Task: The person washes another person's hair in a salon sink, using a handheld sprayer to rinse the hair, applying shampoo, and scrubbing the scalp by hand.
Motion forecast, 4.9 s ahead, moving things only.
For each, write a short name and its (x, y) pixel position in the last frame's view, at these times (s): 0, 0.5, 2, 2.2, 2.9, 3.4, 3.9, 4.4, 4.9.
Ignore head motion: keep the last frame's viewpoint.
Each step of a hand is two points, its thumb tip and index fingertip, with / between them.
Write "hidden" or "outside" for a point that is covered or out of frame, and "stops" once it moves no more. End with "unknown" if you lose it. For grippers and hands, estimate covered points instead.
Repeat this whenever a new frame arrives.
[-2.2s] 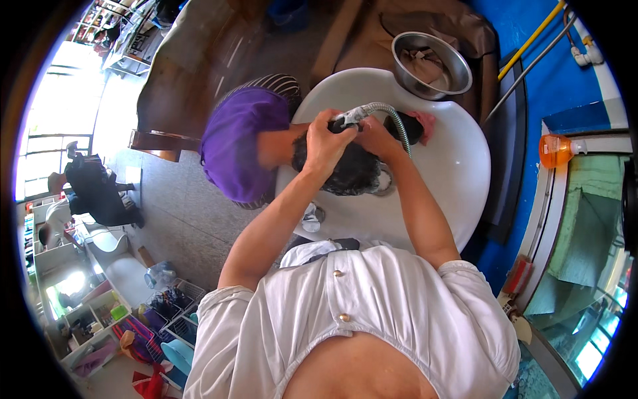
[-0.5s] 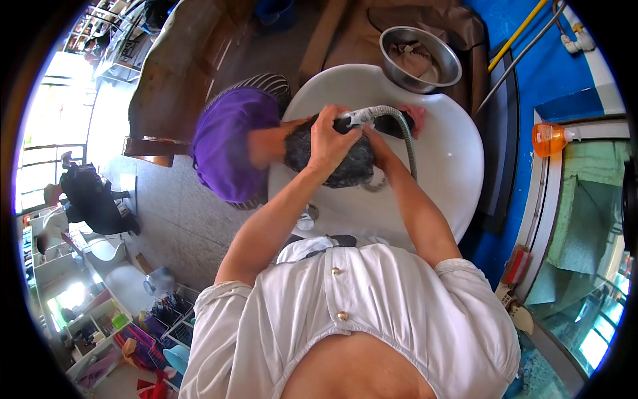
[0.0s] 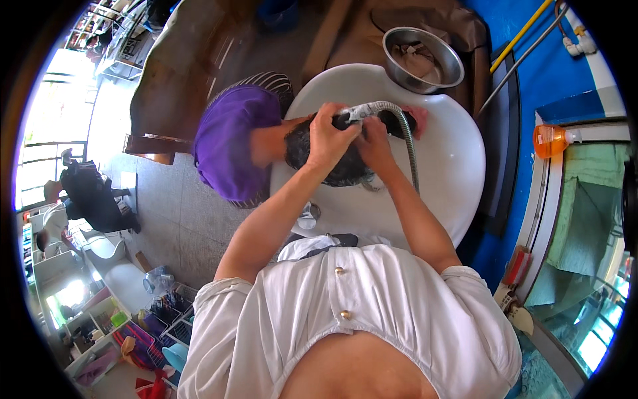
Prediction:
handheld sprayer with metal hose: (349, 117) (317, 78) (323, 76) (317, 79) (325, 90) (326, 97) (309, 107) (316, 109) (347, 104)
left hand: (357, 122)/(348, 109) (329, 92)/(319, 75) (327, 90)/(323, 72) (325, 95)/(321, 75) (328, 105)/(328, 86) (329, 114)/(329, 95) (314, 119)/(316, 102) (325, 118)/(323, 104) (354, 116)/(351, 101)
right hand: (357, 130)/(356, 123) (335, 125)/(337, 116) (289, 131)/(291, 122) (333, 109)/(335, 106) (319, 132)/(329, 111) (283, 134)/(289, 117) (324, 118)/(340, 108) (369, 138)/(364, 116) (360, 143)/(362, 137)

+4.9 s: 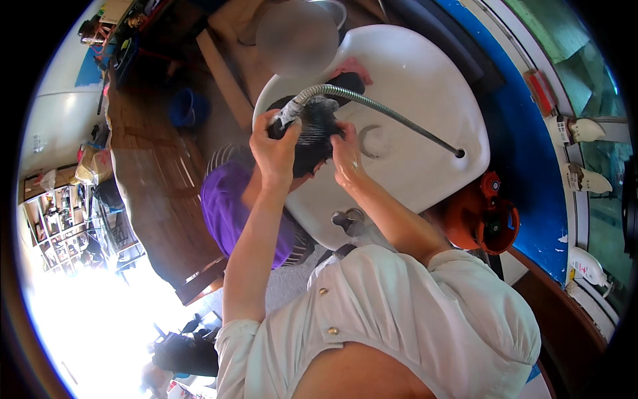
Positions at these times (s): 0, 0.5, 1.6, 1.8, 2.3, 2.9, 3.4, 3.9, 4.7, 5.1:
handheld sprayer with metal hose: (283, 120) (285, 107) (310, 104) (307, 106) (312, 105) (312, 104) (313, 105) (311, 109) (311, 108) (266, 108)
left hand: (297, 121)/(284, 114) (296, 108)/(284, 102) (317, 108)/(304, 102) (318, 108)/(305, 102) (320, 110)/(307, 103) (321, 109)/(306, 101) (323, 110)/(308, 103) (320, 110)/(306, 104) (320, 111)/(304, 104) (278, 112)/(260, 103)
right hand: (330, 134)/(327, 128) (330, 119)/(325, 117) (331, 120)/(327, 126) (336, 125)/(329, 126) (338, 121)/(332, 122) (336, 125)/(328, 124) (335, 116)/(327, 116) (329, 118)/(319, 109) (318, 124)/(311, 123) (311, 130)/(307, 127)

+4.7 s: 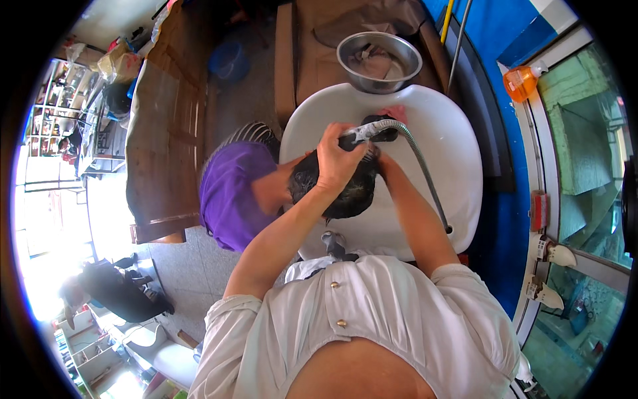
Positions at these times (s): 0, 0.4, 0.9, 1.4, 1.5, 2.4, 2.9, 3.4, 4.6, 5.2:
handheld sprayer with metal hose: (355, 137) (323, 119) (310, 121) (322, 129) (325, 129) (325, 136) (317, 140) (312, 140) (300, 137) (316, 142)
left hand: (361, 143)/(351, 130) (331, 127)/(320, 111) (319, 129)/(308, 114) (330, 140)/(320, 124) (332, 138)/(323, 120) (332, 148)/(323, 128) (328, 152)/(318, 133) (323, 149)/(312, 130) (313, 143)/(303, 129) (329, 149)/(319, 132)
right hand: (346, 149)/(340, 145) (339, 151)/(336, 147) (326, 164)/(314, 157) (333, 161)/(329, 152) (345, 155)/(339, 152) (355, 162)/(354, 155) (330, 170)/(332, 161) (349, 136)/(351, 134) (344, 124)/(335, 129) (308, 180)/(309, 162)

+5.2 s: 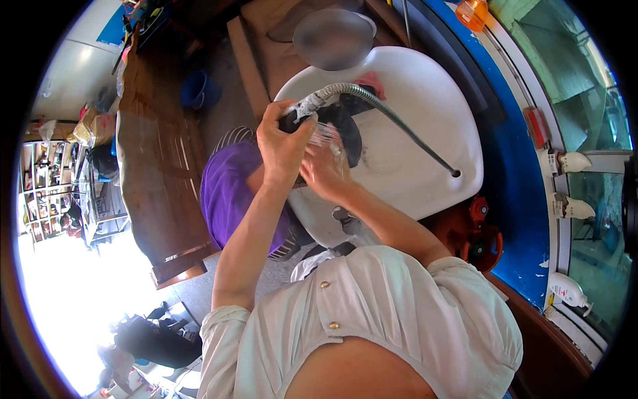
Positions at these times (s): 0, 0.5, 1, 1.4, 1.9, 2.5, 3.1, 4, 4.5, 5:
handheld sprayer with metal hose: (296, 117) (294, 124) (285, 133) (293, 118) (299, 89) (294, 87) (304, 94) (319, 100) (324, 106) (331, 107)
left hand: (310, 119)/(296, 107) (310, 127)/(297, 115) (299, 137)/(288, 126) (307, 120)/(295, 112) (313, 91)/(300, 85) (307, 89)/(296, 83) (316, 94)/(303, 90) (329, 103)/(316, 97) (334, 108)/(321, 101) (340, 111)/(328, 104)
right hand: (303, 161)/(298, 143) (355, 128)/(343, 118) (307, 127)/(321, 109) (334, 119)/(332, 112) (337, 109)/(336, 106) (327, 95)/(321, 98) (326, 105)/(318, 103) (328, 108)/(322, 104) (326, 110)/(318, 112) (330, 120)/(322, 119)

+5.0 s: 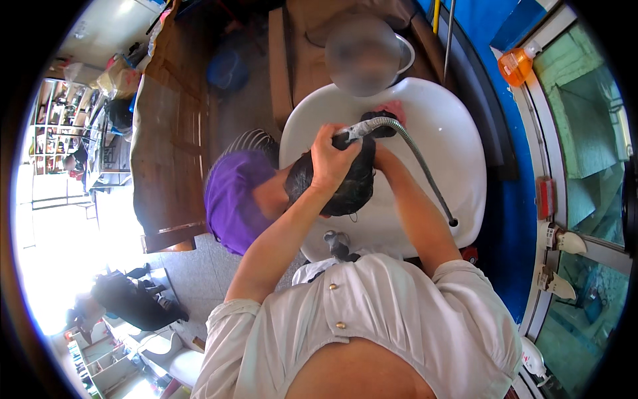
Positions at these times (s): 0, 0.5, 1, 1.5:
handheld sprayer with metal hose: (347, 136) (351, 138) (322, 133) (301, 122)
left hand: (356, 142)/(345, 132) (361, 145)/(350, 134) (333, 139)/(324, 125) (314, 129)/(305, 115)
right hand: (345, 144)/(337, 140) (346, 143)/(339, 139) (341, 170)/(338, 157) (340, 139)/(333, 141)

